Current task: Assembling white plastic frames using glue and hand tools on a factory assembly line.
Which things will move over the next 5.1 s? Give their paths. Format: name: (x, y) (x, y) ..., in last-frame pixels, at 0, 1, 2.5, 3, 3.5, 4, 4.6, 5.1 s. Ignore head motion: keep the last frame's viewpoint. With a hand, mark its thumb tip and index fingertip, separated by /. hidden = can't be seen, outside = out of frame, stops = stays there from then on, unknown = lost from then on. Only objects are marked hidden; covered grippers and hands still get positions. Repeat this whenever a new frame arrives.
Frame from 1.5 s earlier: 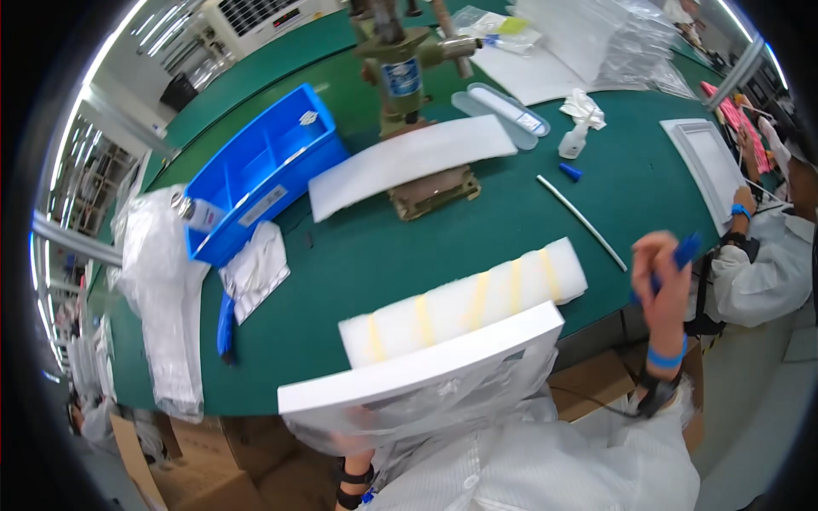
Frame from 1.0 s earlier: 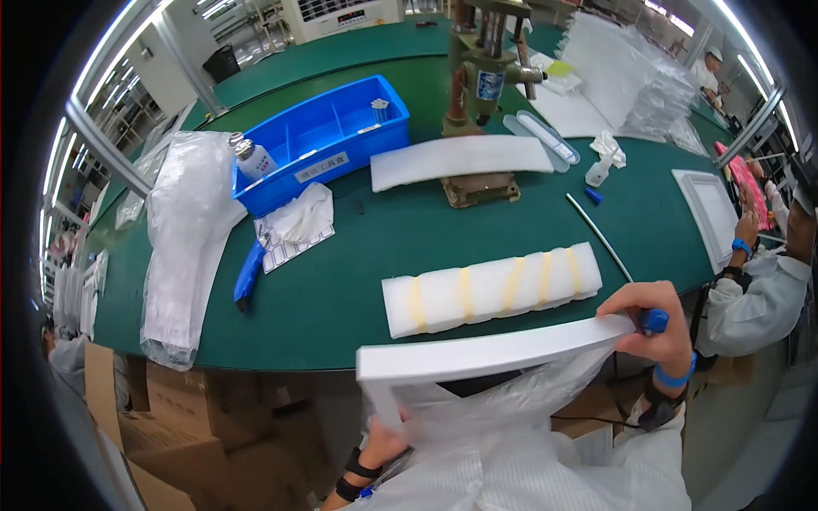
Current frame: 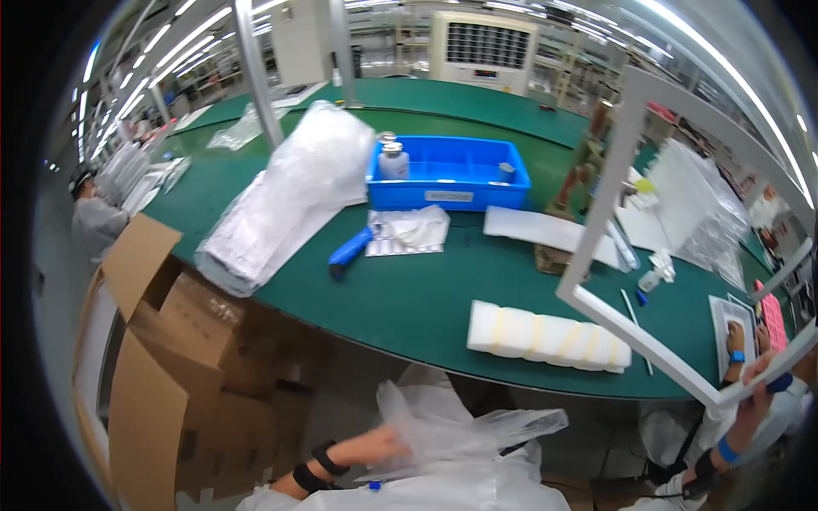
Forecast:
white plastic frame: (703, 236) (577, 294) (571, 303) (571, 303) (588, 304) (590, 313) (568, 325) (575, 317)
clear plastic bag: (460, 432) (388, 373) (337, 153) (329, 158) (314, 181) stops
blue pen-shaped tester: (775, 383) (605, 386) (335, 203) (486, 197) (669, 327) (643, 379) (596, 419) (599, 412)
foam roll with yellow tape: (550, 339) (550, 339) (550, 339) (550, 339) (550, 339) (575, 346) (562, 340) (562, 340)
left hand: (407, 445)/(416, 437) (354, 352)/(359, 337) (361, 173)/(363, 158) (326, 171)/(331, 151) (517, 400)/(542, 371) (502, 385)/(525, 346) (454, 296)/(488, 254) (501, 236)/(514, 223)
right hand: (758, 387)/(762, 365) (614, 373)/(612, 358) (327, 218)/(332, 213) (494, 226)/(496, 212) (665, 329)/(665, 316) (648, 378)/(643, 366) (599, 409)/(597, 393) (603, 403)/(601, 387)

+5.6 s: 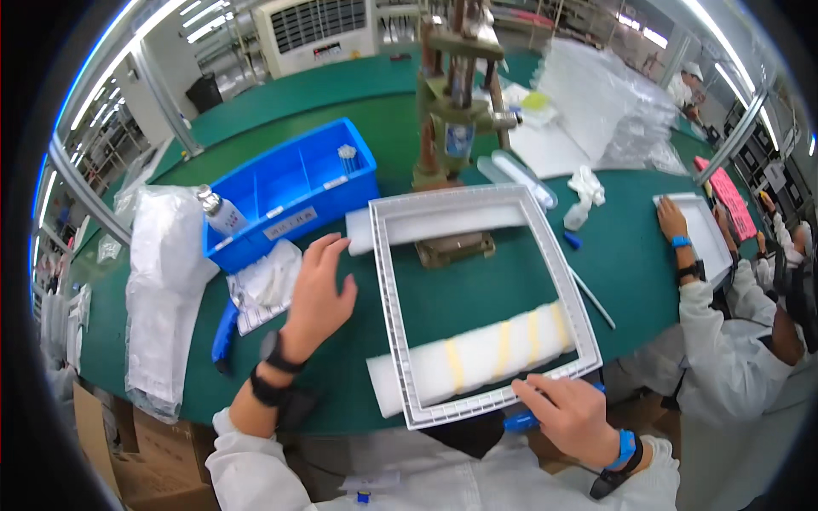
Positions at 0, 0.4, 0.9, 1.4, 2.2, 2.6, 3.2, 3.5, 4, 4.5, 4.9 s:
blue pen-shaped tester: (534, 416) (529, 425) (644, 305) (627, 341) (502, 460) (477, 464) (476, 466) (475, 465) (487, 452) (489, 459) (474, 444)
foam roll with yellow tape: (473, 358) (485, 354) (489, 374) (476, 379) stops
thin silver magnet rod: (589, 295) (589, 295) (589, 295) (591, 309) (426, 477) (406, 464) (377, 461) (375, 461) (450, 459) (452, 464) (440, 449)
left hand: (349, 285)/(350, 243) (402, 420)/(370, 351) (401, 430)/(373, 361) (412, 492)/(427, 474) (425, 481)/(450, 454) (437, 470)/(447, 460) (449, 470)/(453, 457) (449, 471)/(454, 457) (448, 468)/(453, 461) (441, 471)/(453, 457) (429, 459)/(427, 449)
right hand: (540, 403)/(524, 384) (533, 410)/(517, 390) (618, 308)/(627, 291) (612, 345)/(618, 339) (505, 471)/(498, 456) (483, 467)/(471, 458) (488, 466)/(476, 449) (487, 464)/(476, 446) (482, 467)/(471, 448) (468, 472)/(467, 460) (461, 457)/(463, 445)

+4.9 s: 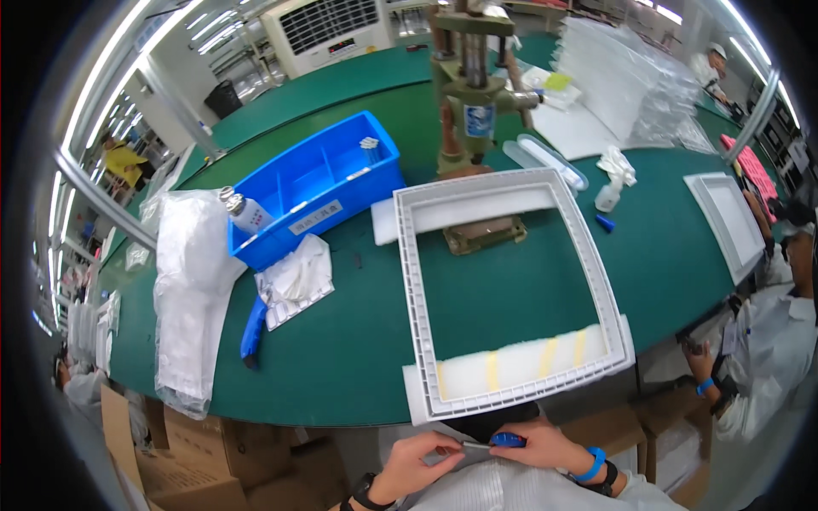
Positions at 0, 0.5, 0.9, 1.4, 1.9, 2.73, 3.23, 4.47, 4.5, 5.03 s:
blue pen-shaped tester: (507, 441) (507, 431) (502, 441) (495, 454) (481, 483) (493, 465) (497, 460) (512, 450) (511, 452) (480, 454)
thin silver magnet rod: (473, 446) (481, 442) (476, 452) (470, 464) (452, 493) (463, 474) (467, 468) (485, 454) (483, 455) (458, 456)
left hand: (461, 456)/(459, 445) (465, 451)/(466, 441) (470, 456)/(467, 447) (458, 473)/(457, 469) (443, 499)/(434, 496) (434, 200)/(426, 197) (480, 180)/(473, 177) (417, 248)/(420, 255) (400, 275)/(405, 286) (428, 463)/(441, 445)
right hand: (494, 454)/(497, 442) (499, 447)/(505, 437) (500, 445)/(504, 431) (493, 460)/(483, 451) (481, 489)/(467, 483) (490, 471)/(483, 463) (494, 466)/(487, 457) (498, 459)/(497, 451) (496, 460)/(496, 452) (458, 465)/(458, 453)

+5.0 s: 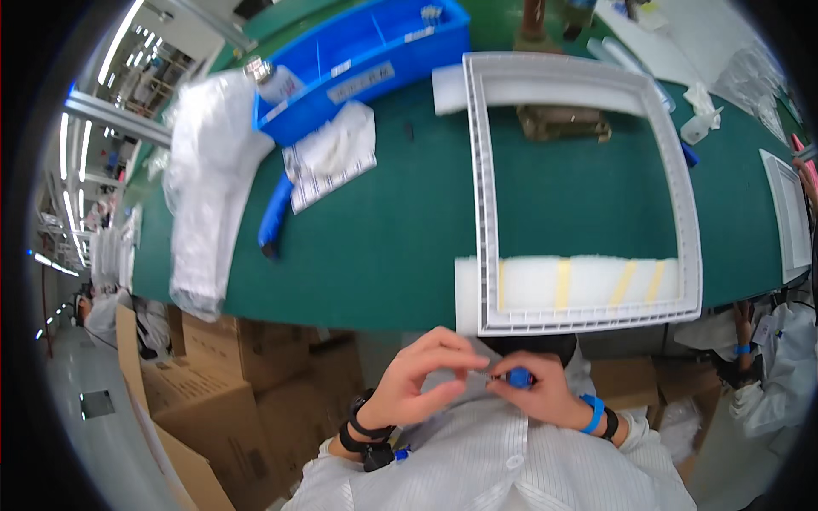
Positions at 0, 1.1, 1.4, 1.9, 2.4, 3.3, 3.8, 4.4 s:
blue pen-shaped tester: (518, 378) (521, 399) (512, 392) (498, 376) (495, 377) (491, 389) (500, 385) (497, 384)
thin silver magnet rod: (492, 377) (484, 415) (487, 414) (466, 374) (468, 374) (467, 385) (479, 382) (476, 380)
left hand: (462, 384)/(481, 364) (488, 414)/(506, 408) (481, 414)/(498, 404) (454, 377)/(465, 363) (458, 377)/(461, 367) (459, 391)/(458, 381) (436, 392)/(432, 382) (451, 171)/(452, 159)
right hand: (491, 388)/(493, 374) (496, 412)/(488, 386) (490, 402)/(480, 385) (501, 380)/(487, 361) (503, 381)/(486, 355) (503, 381)/(480, 365) (510, 381)/(488, 363) (506, 382)/(494, 367)

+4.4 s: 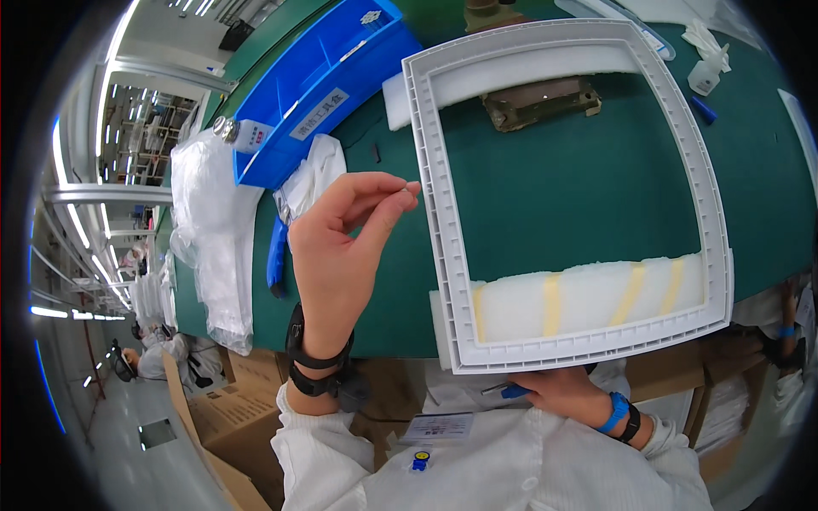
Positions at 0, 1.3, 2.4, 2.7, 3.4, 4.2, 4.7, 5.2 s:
blue pen-shaped tester: (515, 391) hidden (519, 382) (518, 381) (517, 383) (515, 397) (545, 418) (577, 144)
small silver magnet: (412, 188) (431, 185) stops
left hand: (399, 200)/(399, 186) (414, 184)/(423, 160) (421, 200)/(433, 169) (417, 202)/(416, 169) (435, 184)/(430, 159) (493, 406)/(500, 389) (504, 414)/(509, 406) (505, 411)/(512, 407)
right hand: (526, 388)/(510, 375) (529, 368)/(517, 345) (527, 379)/(516, 352) (524, 378)/(513, 349) (524, 377)/(512, 349) (509, 401)/(501, 385) (521, 429)/(518, 399) (546, 94)/(542, 111)

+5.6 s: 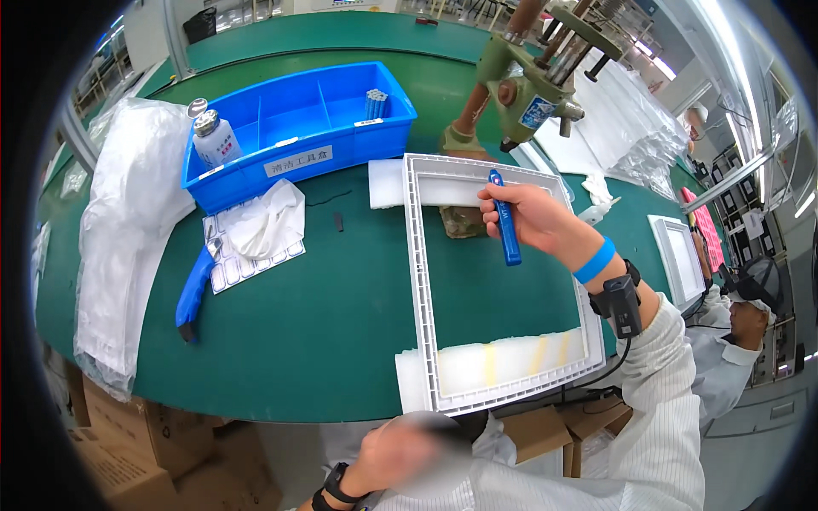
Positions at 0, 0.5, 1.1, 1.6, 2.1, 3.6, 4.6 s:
blue pen-shaped tester: (504, 217) (563, 365) (466, 441) (473, 454) (469, 447) (459, 462) (460, 466)
thin silver magnet rod: hidden (429, 452) (421, 449) (442, 477) (434, 451) (434, 458) (431, 461)
left hand: (426, 456)/(435, 447) (431, 455)/(433, 443) (421, 454)/(428, 437) (447, 469)/(459, 458) (416, 457)/(424, 444) (413, 468)/(417, 459) (399, 473)/(401, 468)
right hand: (490, 186)/(482, 196) (536, 403)/(518, 385) (463, 455)/(454, 428) (460, 467)/(450, 448) (461, 452)/(460, 444) (465, 458)/(455, 449) (459, 459)/(452, 450)

